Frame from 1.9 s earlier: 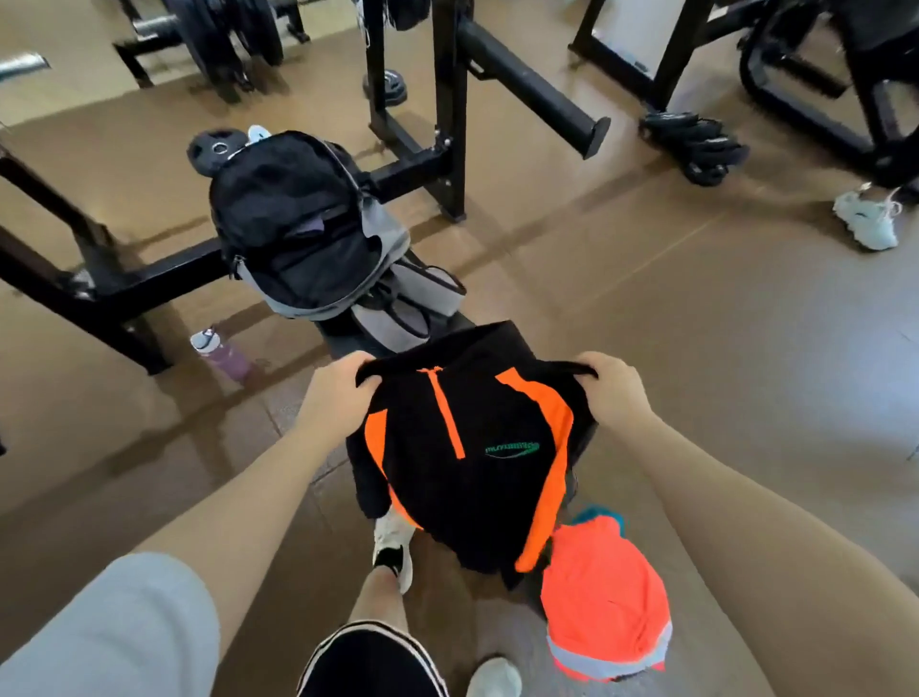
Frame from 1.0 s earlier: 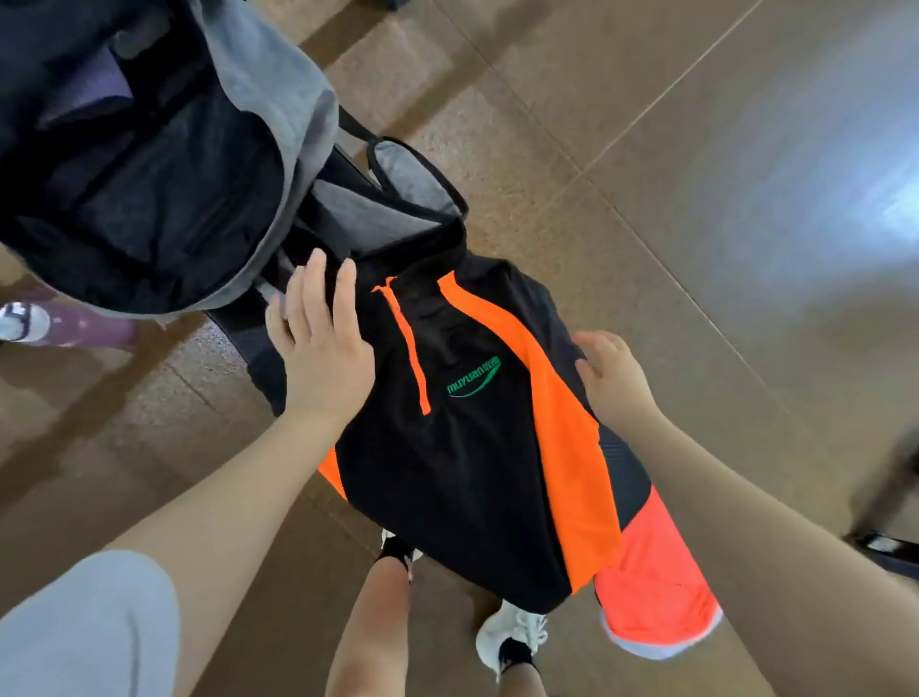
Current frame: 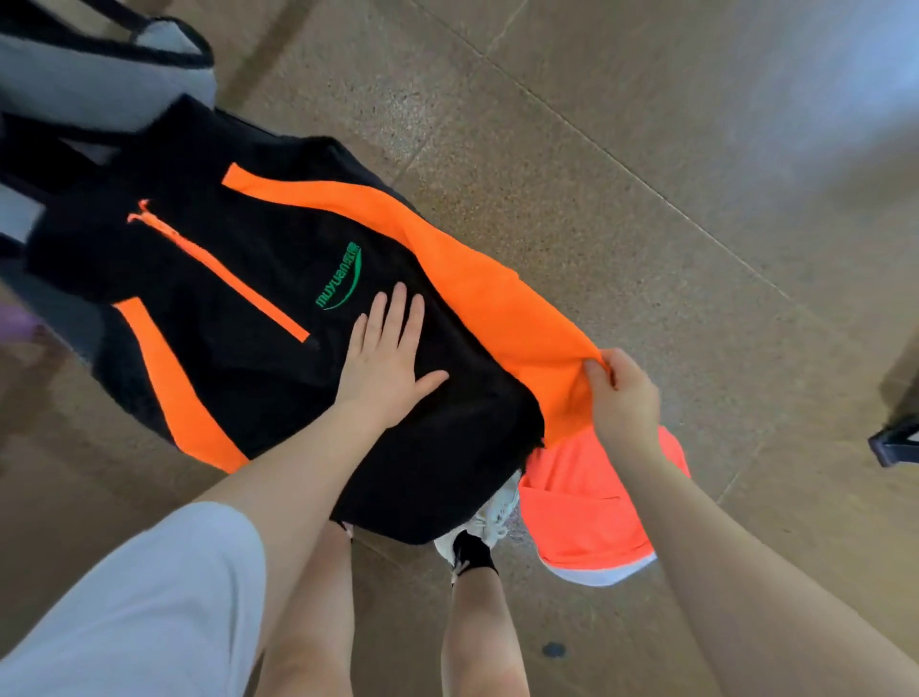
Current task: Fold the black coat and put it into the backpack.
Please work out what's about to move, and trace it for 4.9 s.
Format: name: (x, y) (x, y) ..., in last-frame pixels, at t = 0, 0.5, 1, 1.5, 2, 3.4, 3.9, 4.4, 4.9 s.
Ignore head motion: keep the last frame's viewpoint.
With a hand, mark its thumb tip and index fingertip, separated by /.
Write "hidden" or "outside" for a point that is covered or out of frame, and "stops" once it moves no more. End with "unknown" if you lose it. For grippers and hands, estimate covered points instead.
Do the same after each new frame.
black coat with orange stripes: (337, 338) (379, 356) (358, 359) (363, 346) (365, 333) (336, 369) (335, 362) (371, 346) (323, 355)
left hand: (445, 364)/(412, 288) (433, 343)/(404, 269) (281, 346)/(227, 267) (210, 387)/(170, 281) (179, 429)/(126, 396) (113, 577)/(140, 571) (119, 529)/(134, 528) (145, 395)/(160, 359) outside
right hand: (588, 363)/(581, 368) (584, 319)/(599, 286) (326, 350)/(334, 285) (260, 392)/(283, 314) (331, 488)/(313, 435) (115, 613)/(156, 579) (208, 556)/(206, 531) (236, 389)/(265, 329) outside

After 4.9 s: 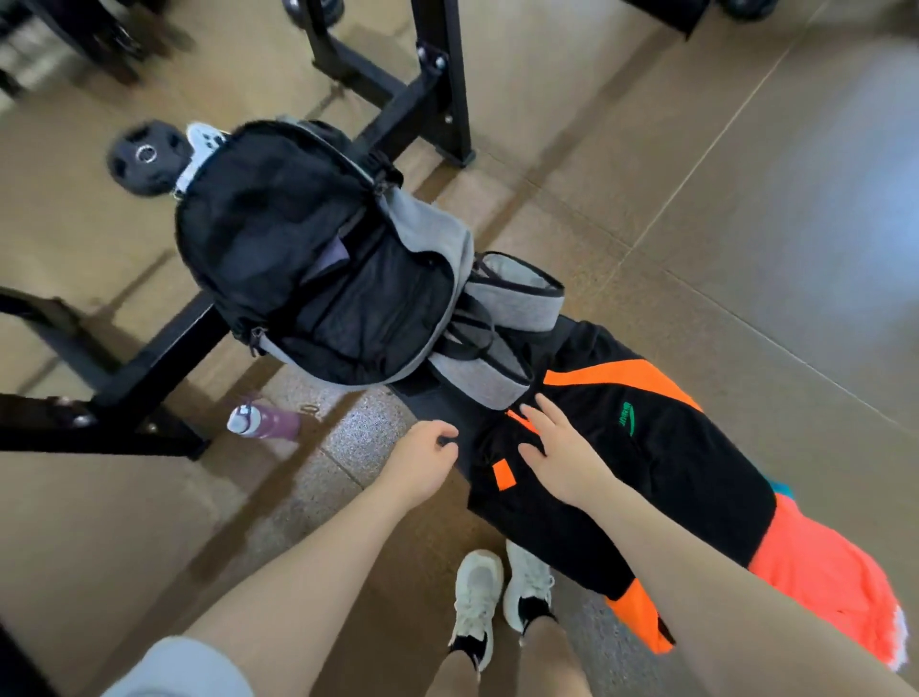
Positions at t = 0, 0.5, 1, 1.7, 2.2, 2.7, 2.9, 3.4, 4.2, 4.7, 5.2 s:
black coat with orange stripes: (632, 467) (622, 445) (622, 445) (622, 445) (622, 445) (622, 445) (622, 445) (622, 445) (575, 436) (517, 388) (551, 401)
black and grey backpack: (327, 256) (320, 261) (315, 251) (316, 252) (299, 248) (313, 257) (309, 259) stops
left hand: (451, 442)/(455, 428) (448, 322)/(428, 298) (403, 263)/(398, 267) (394, 270)/(402, 254) (333, 217)/(342, 184) (356, 251)/(347, 202) (400, 287)/(408, 241) (479, 377)/(494, 333) (466, 378)/(461, 368) (390, 314)/(378, 300) (464, 425)/(486, 392)
right hand: (520, 441)/(522, 399) (486, 376)/(499, 348) (489, 359)/(514, 348) (489, 288)/(508, 279) (342, 246)/(396, 224) (385, 254)/(413, 244) (440, 294)/(477, 295) (553, 383)/(552, 375) (533, 315)/(533, 316) (489, 286)/(497, 262) (513, 380)/(532, 372)

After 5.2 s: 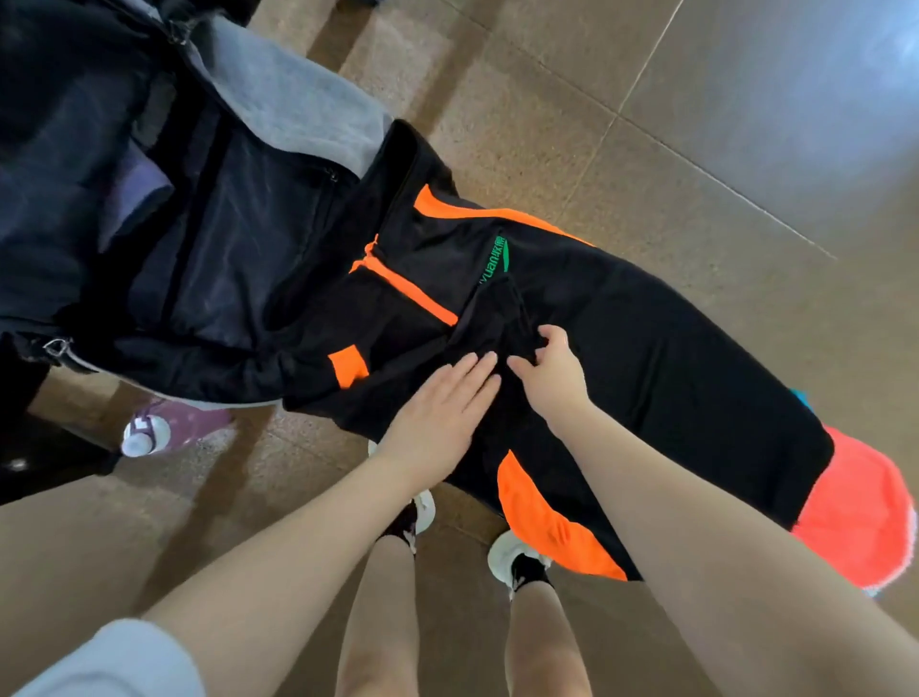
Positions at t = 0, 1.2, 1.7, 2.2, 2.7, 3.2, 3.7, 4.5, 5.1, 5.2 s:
black coat with orange stripes: (560, 366) (559, 376) (544, 380) (562, 344) (580, 387) (599, 380) (597, 365) (571, 390) (559, 387) (562, 385)
left hand: (454, 432)/(479, 381) (506, 192)/(515, 187) (482, 212)/(454, 203) (507, 149)/(506, 154) (462, 292)/(472, 293) (485, 214)/(449, 195) (461, 169)/(470, 162) (561, 322)/(531, 298) (571, 316)/(587, 306) (577, 304)/(588, 299)
right hand: (511, 354)/(532, 333) (561, 213)/(548, 215) (568, 248)/(577, 271) (620, 212)/(623, 187) (558, 290)/(576, 289) (540, 351)/(539, 366) (518, 290)/(510, 274) (649, 311)/(629, 305) (744, 349)/(737, 346) (755, 368)/(747, 357)

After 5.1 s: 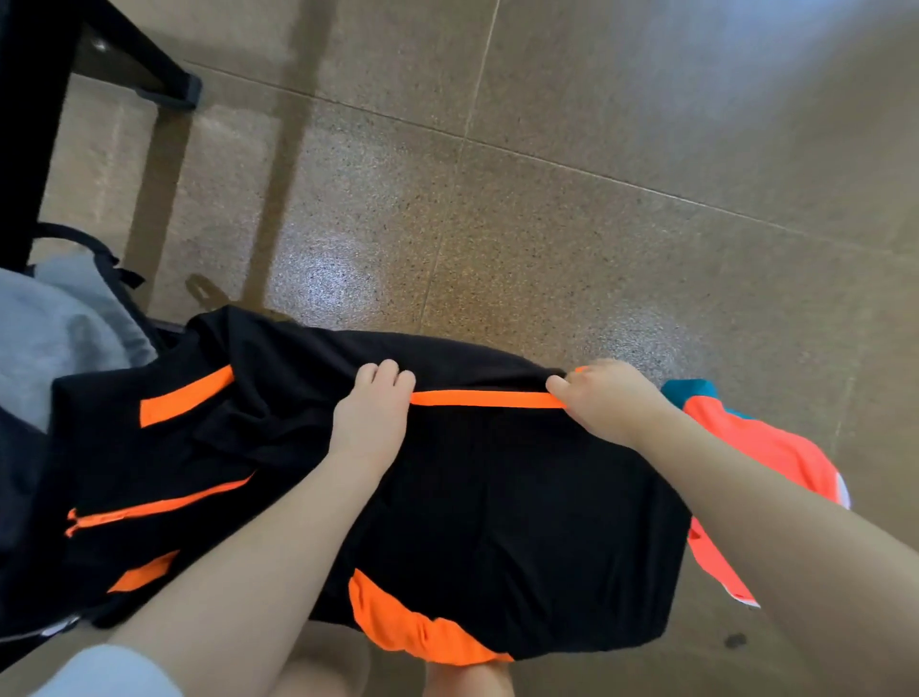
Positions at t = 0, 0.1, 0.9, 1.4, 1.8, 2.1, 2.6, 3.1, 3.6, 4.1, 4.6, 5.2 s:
black coat with orange stripes: (395, 489) (398, 486) (381, 488) (427, 484) (462, 499) (458, 491) (447, 478) (456, 490) (429, 494) (392, 494) (391, 486) (397, 480)
left hand: (386, 415)/(396, 402) (388, 402)/(398, 394) (423, 465)/(436, 441) (610, 427)/(604, 407) (622, 405)/(606, 400) (616, 407)/(598, 399) (614, 410)/(600, 397) (583, 466)/(596, 428) (534, 471)/(542, 468) (411, 472)/(426, 410) (302, 487)/(342, 431) (321, 641)/(351, 624)
right hand: (571, 401)/(565, 397) (589, 416)/(579, 406) (662, 520)/(652, 490) (681, 444)/(692, 458) (729, 473)/(733, 501) (723, 488)/(732, 491) (681, 441)/(692, 463) (725, 466)/(723, 459) (684, 500)/(683, 497) (475, 529)/(481, 468) (510, 507)/(532, 451) (412, 646)/(414, 647)

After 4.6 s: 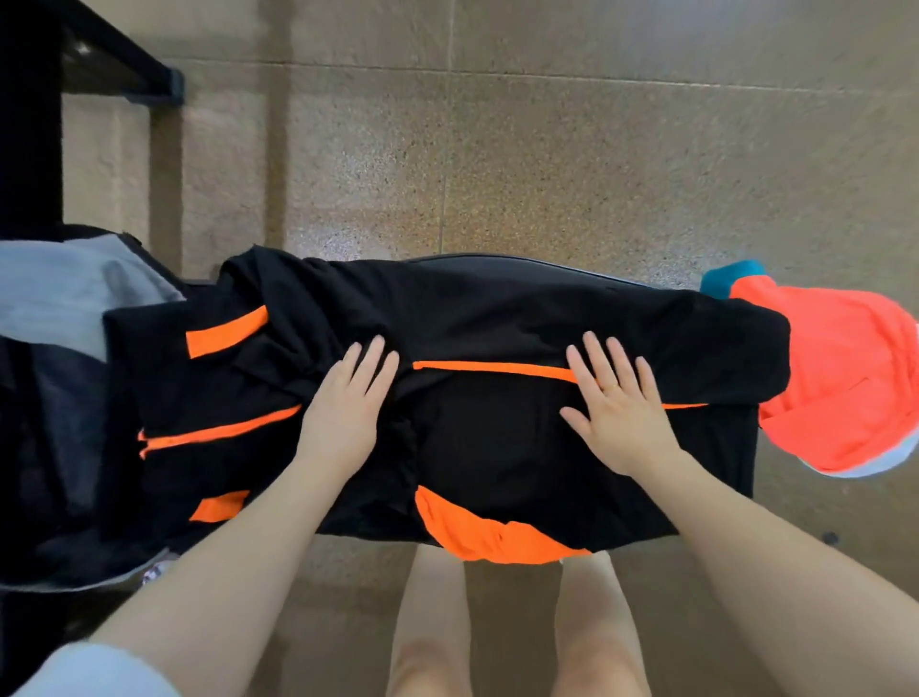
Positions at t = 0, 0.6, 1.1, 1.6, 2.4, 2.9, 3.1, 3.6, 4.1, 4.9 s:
black coat with orange stripes: (438, 402) (443, 397) (437, 415) (430, 411) (446, 414) (482, 423) (493, 423) (509, 424) (498, 431) (462, 419)
left hand: (352, 418)/(381, 359) (399, 561)/(424, 540) (429, 526)/(425, 513) (412, 477)/(407, 465) (534, 501)/(532, 446) (640, 541)/(627, 498) (645, 527)/(653, 485) (651, 530)/(661, 479) (611, 546)/(631, 489) (346, 471)/(326, 431)
right hand: (562, 404)/(575, 343) (488, 555)/(490, 550) (475, 522)/(489, 516) (620, 494)/(608, 471) (756, 488)/(730, 476) (749, 493)/(766, 485) (714, 512)/(728, 509) (778, 519)/(784, 517) (778, 490)/(794, 514) (482, 491)/(480, 451)

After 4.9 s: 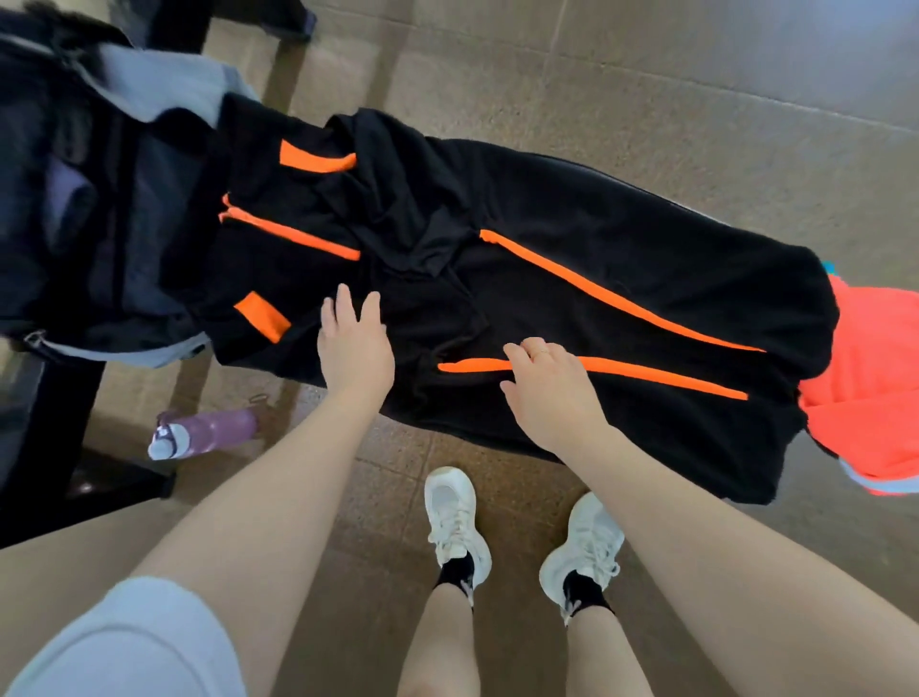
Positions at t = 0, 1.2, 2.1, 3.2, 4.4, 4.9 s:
black coat with orange stripes: (495, 302) (458, 282) (555, 312) (610, 340) (669, 365) (505, 297)
left hand: (373, 327)/(364, 286) (437, 357)/(429, 289) (779, 504)/(736, 487) (797, 497)/(780, 489) (807, 593)/(745, 555) (427, 357)/(403, 345)
right hand: (499, 371)/(505, 338) (565, 410)/(586, 356) (903, 332)/(869, 337) (869, 315)/(853, 311) outside/(903, 272) (537, 125)/(512, 131)

